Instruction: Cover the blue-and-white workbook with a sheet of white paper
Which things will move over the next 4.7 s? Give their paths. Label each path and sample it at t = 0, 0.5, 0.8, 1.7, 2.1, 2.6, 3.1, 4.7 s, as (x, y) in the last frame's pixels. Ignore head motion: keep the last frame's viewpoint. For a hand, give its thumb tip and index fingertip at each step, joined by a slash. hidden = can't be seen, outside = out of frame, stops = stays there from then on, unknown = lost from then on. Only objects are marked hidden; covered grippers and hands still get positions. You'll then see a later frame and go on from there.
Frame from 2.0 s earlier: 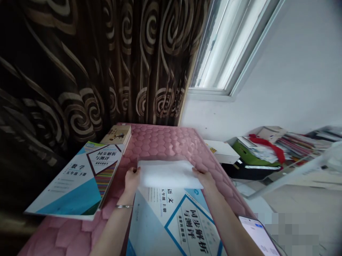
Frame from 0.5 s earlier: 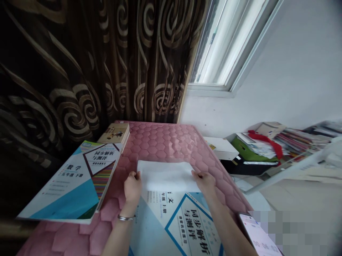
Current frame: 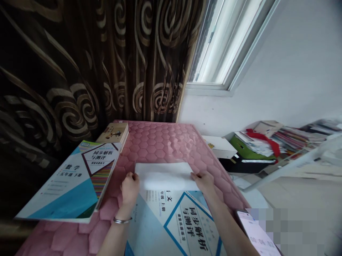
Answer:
blue-and-white Chinese workbook: (168, 204) (169, 203) (169, 204) (169, 202) (168, 201) (168, 201) (169, 200) (166, 196)
left hand: (134, 175)/(136, 179) (135, 173)/(136, 179) (136, 175)/(137, 180) (135, 174)/(137, 180) (135, 174)/(137, 180) (135, 174)/(136, 179) (137, 173)/(137, 176) (138, 163)/(140, 166)
right hand: (192, 173)/(194, 180) (193, 171)/(193, 177) (193, 172)/(194, 180) (193, 173)/(193, 179) (191, 172)/(192, 178) (190, 170)/(191, 177) (193, 171)/(194, 177) (193, 166)/(192, 171)

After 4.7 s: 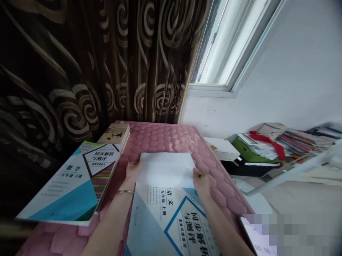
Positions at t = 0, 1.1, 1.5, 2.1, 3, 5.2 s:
blue-and-white Chinese workbook: (167, 198) (166, 200) (169, 199) (168, 199) (167, 193) (174, 213)
left hand: (139, 164)/(141, 168) (140, 181)/(137, 173) (140, 172)/(138, 174) (142, 166)/(137, 162) (137, 169)/(139, 169) (143, 198)/(143, 186)

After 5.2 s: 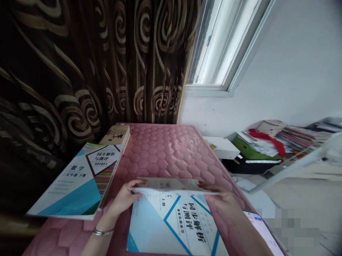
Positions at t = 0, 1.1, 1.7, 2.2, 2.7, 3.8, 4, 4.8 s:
blue-and-white Chinese workbook: (174, 208) (174, 219) (175, 202) (170, 195) (169, 191) (168, 192) (173, 188) (169, 176)
left hand: (144, 194)/(144, 183) (138, 225)/(148, 202) (141, 184)/(139, 177) (141, 170)/(135, 169) (140, 165)/(139, 164) (142, 171)/(139, 171) (144, 182)/(141, 182) (131, 180)/(130, 175)
right hand: (204, 194)/(202, 189) (211, 231)/(200, 214) (205, 177)/(204, 182) (196, 156)/(194, 159) (186, 153)/(189, 152) (203, 208)/(203, 215) (206, 179)/(211, 186) (157, 201)/(153, 193)

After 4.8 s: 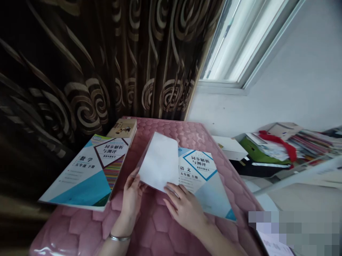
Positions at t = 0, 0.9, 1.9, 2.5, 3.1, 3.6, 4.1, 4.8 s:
blue-and-white Chinese workbook: (181, 174) (184, 173) (182, 173) (181, 173) (180, 175) (177, 176) (174, 175) (174, 179)
left hand: (140, 175)/(138, 169) (144, 172)/(141, 164) (161, 187)/(153, 181) (163, 191)/(155, 181) (144, 181)/(139, 179) (136, 174)/(131, 171) (140, 160)/(137, 162) (145, 153)/(143, 149)
right hand: (167, 197)/(163, 189) (171, 196)/(166, 187) (167, 192)/(161, 187) (166, 192)/(162, 187) (168, 199)/(163, 188) (172, 189)/(168, 177) (168, 150)/(166, 146) (160, 149)/(160, 145)

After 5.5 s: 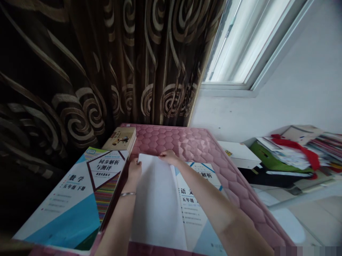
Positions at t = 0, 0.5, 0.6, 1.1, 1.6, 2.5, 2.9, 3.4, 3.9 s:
left hand: (140, 162)/(142, 161) (138, 155)/(140, 159) (137, 155)/(139, 159) unknown
right hand: (158, 157)/(159, 159) (159, 158)/(157, 159) (158, 158)/(156, 159) (159, 159)/(157, 161) (158, 159)/(156, 161) (167, 183)/(166, 171) (174, 197)/(168, 185) unknown

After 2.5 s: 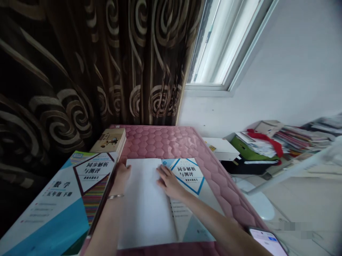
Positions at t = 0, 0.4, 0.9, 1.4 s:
left hand: (129, 167)/(125, 169) (155, 194)/(154, 180) (169, 243)/(162, 209) (152, 230)/(147, 204)
right hand: (157, 181)/(156, 169) (164, 194)/(158, 182) unknown

